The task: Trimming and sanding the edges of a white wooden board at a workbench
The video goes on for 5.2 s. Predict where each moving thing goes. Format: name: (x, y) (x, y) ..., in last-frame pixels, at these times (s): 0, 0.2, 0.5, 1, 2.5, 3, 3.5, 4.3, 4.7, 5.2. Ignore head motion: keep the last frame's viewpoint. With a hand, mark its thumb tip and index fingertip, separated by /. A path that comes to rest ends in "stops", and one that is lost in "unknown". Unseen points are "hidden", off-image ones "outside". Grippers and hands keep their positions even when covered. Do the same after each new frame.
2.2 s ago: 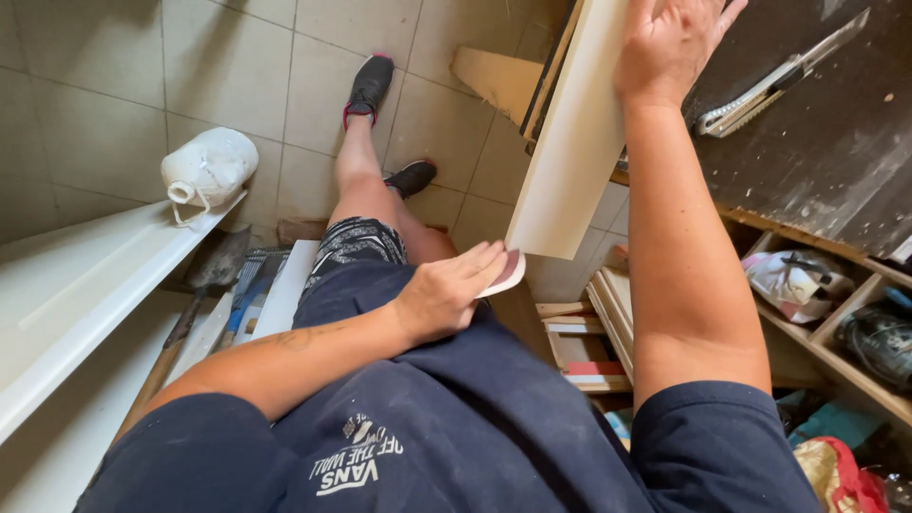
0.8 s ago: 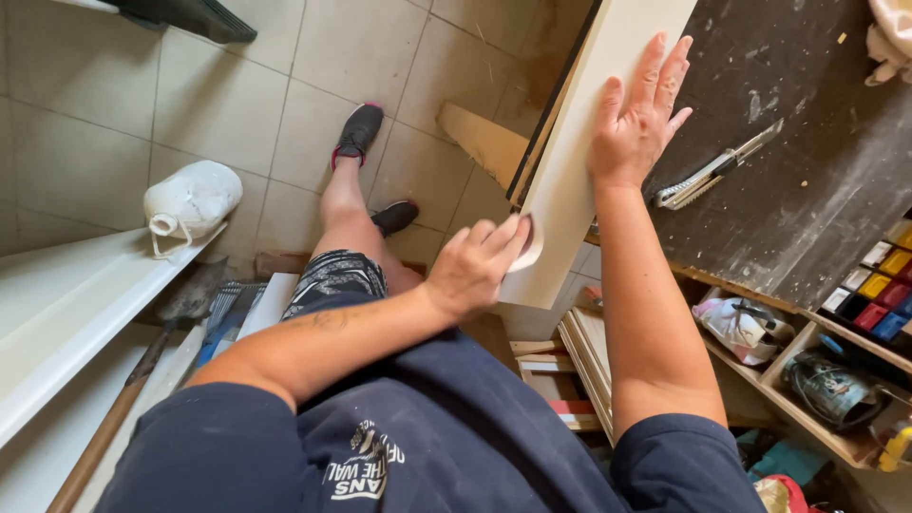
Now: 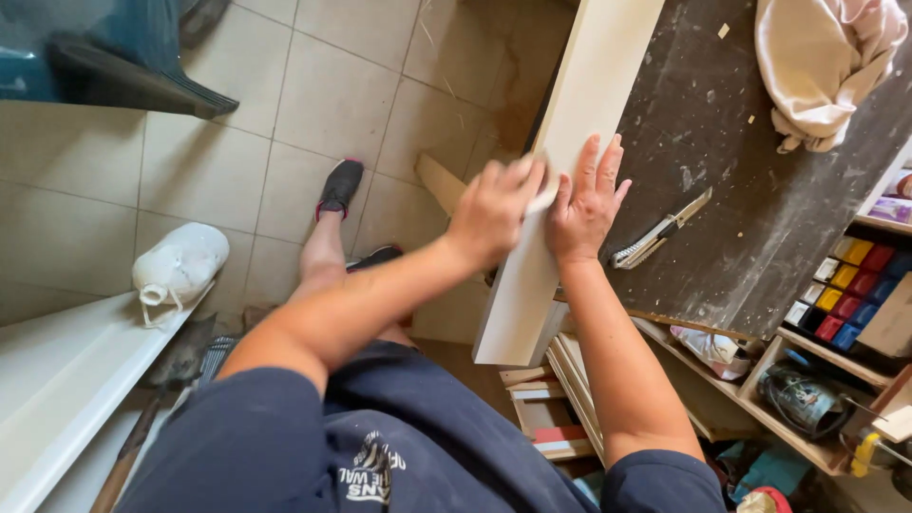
long white wooden board: (577, 128) (584, 112) (590, 121) (588, 119) (616, 51) (624, 9) outside (605, 97) (602, 109) (603, 140)
folded sandpaper disc: (542, 185) (546, 177) (586, 59) (588, 50) outside outside outside outside outside outside
left hand: (520, 198)/(542, 161) (525, 191)/(548, 152) (565, 78)/(584, 29) (558, 69)/(590, 21) outside outside outside outside outside outside
right hand: (560, 176)/(594, 138) (559, 178)/(593, 138) (560, 181)/(593, 140) (561, 180)/(593, 140) outside outside outside (557, 101)/(640, 130) (553, 136)/(642, 131) (580, 164)/(626, 145)

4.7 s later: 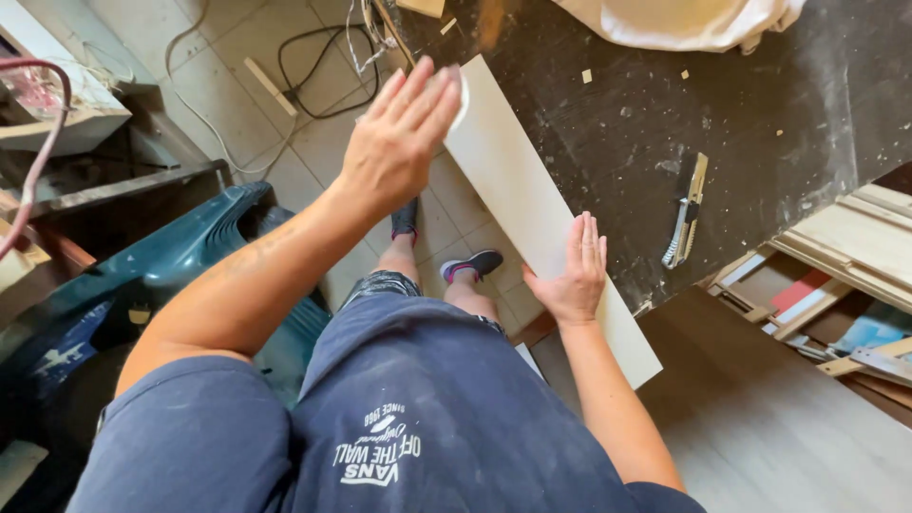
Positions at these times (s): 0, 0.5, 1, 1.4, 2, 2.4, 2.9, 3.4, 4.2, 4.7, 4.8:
long white wooden board: (542, 221) (562, 234) (573, 233) (573, 234) (599, 249) (594, 241) (604, 258) (617, 250) (606, 234) (599, 243) (599, 245)
folded sandpaper disc: (452, 100) (509, 157) (487, 81) (497, 92) (528, 77) (632, 268) (597, 204) (653, 237) (601, 185) (550, 85) (609, 192)
left hand: (430, 125)/(458, 84) (499, 176)/(524, 149) (469, 103)/(494, 72) (463, 104)/(511, 82) (478, 100)/(537, 55) (605, 274)/(631, 271) (576, 235)/(609, 219) (617, 255)/(659, 241) (548, 205)/(613, 190) (523, 112)/(553, 73) (567, 214)/(617, 185)
right hand: (527, 263)/(581, 218) (561, 264)/(581, 223) (569, 254)/(576, 226) (569, 253)/(580, 242) (602, 275)/(613, 264) (628, 312)/(645, 317) (627, 315)/(642, 316) (621, 287)/(663, 287) (613, 284)/(658, 285) (605, 290)/(648, 299) (606, 285)/(647, 295)

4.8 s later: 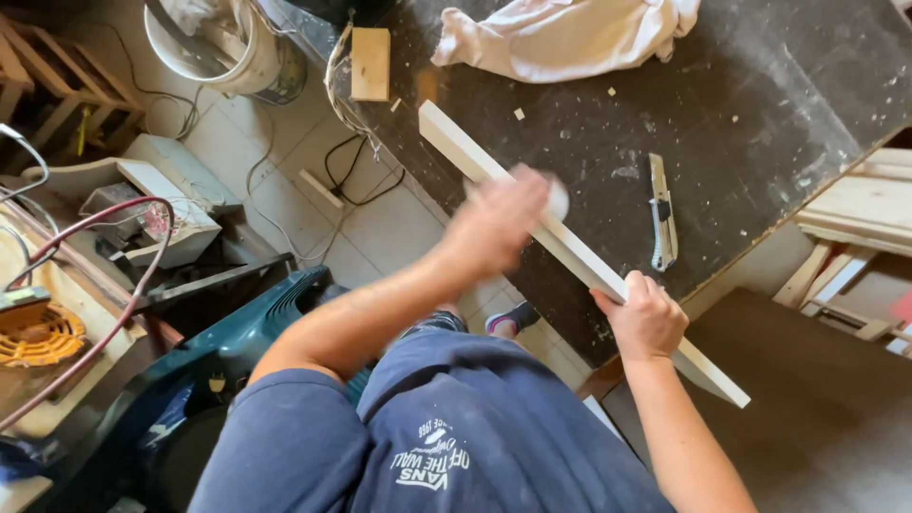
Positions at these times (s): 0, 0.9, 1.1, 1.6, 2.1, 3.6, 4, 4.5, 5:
long white wooden board: (573, 254) (568, 274) (569, 282) (581, 292) (593, 300) (551, 247) (561, 221) (560, 216) (566, 222)
folded sandpaper disc: (546, 197) (573, 251) (579, 274) (580, 286) (645, 343) (634, 306) (628, 256) (681, 287) (741, 349)
left hand: (516, 224)/(548, 189) (531, 263)/(563, 246) (534, 280)/(565, 262) (542, 298)/(573, 276) (604, 355)/(647, 341) (611, 303)/(627, 298) (559, 260)/(598, 234) (616, 287)/(662, 268) (684, 342)/(739, 339)
right hand: (589, 291)/(632, 294) (679, 375)/(688, 365) (684, 373)/(687, 370) (680, 367)/(686, 366) (687, 374)/(689, 367) (669, 359)/(679, 355) (664, 359)/(686, 354) (670, 360)/(688, 357) (665, 356)/(682, 345)

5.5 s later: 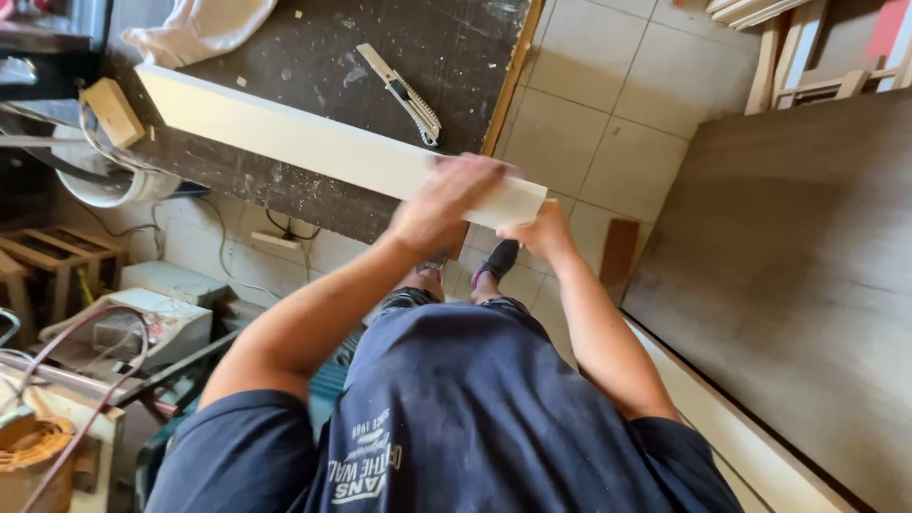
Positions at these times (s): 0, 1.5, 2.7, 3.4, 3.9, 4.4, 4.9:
long white wooden board: (342, 148) (320, 172) (343, 179) (315, 170) (298, 164) (298, 166) (268, 164)
folded sandpaper disc: (484, 170) (380, 174) (332, 156) (143, 111) stops
left hand: (474, 204)/(509, 176) (404, 199)/(417, 169) (310, 185)/(312, 157) (340, 190)/(328, 142) (176, 145)/(157, 111) (179, 139)/(172, 122) (161, 134)/(153, 105)
right hand: (505, 230)/(510, 219) (438, 221)/(443, 178) (444, 223)/(469, 205) (345, 185)/(371, 178) (301, 186)/(333, 168) (408, 196)/(415, 191) (349, 204)/(346, 164)

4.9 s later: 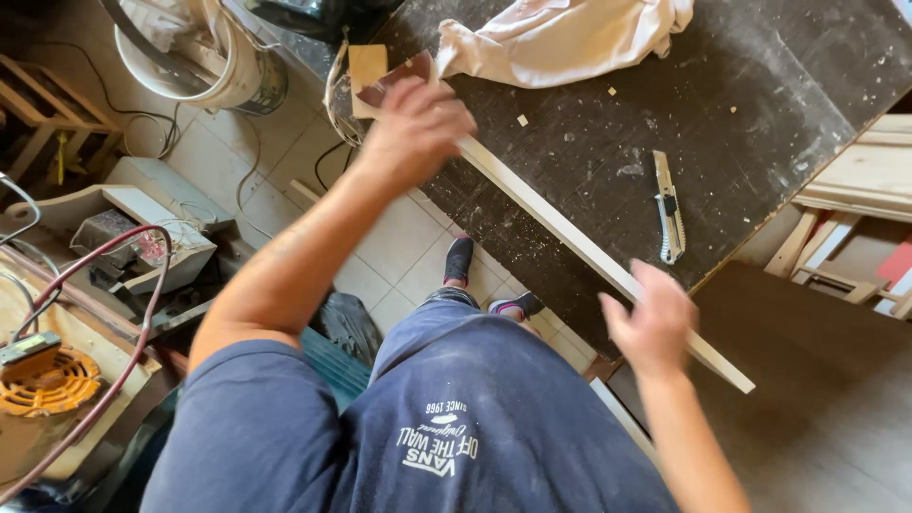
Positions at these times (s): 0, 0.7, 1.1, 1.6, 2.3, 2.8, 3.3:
long white wooden board: (563, 231) (571, 245) (571, 249) (579, 256) (568, 247) (569, 243) (579, 230)
folded sandpaper disc: (399, 80) (415, 75) (448, 116) (446, 129) (425, 121) (467, 145) (438, 123)
left hand: (455, 142)/(480, 120) (418, 107)/(402, 59) (443, 166)/(431, 95) (451, 181)/(482, 151) (425, 146)/(454, 131) (468, 167)/(492, 162) (422, 167)/(439, 113)
right hand: (608, 295)/(637, 266) (540, 238)/(532, 197) (537, 233)/(541, 209) (531, 235)/(547, 222) (536, 231)/(543, 226) (538, 226)/(551, 217) (545, 222)/(565, 216)

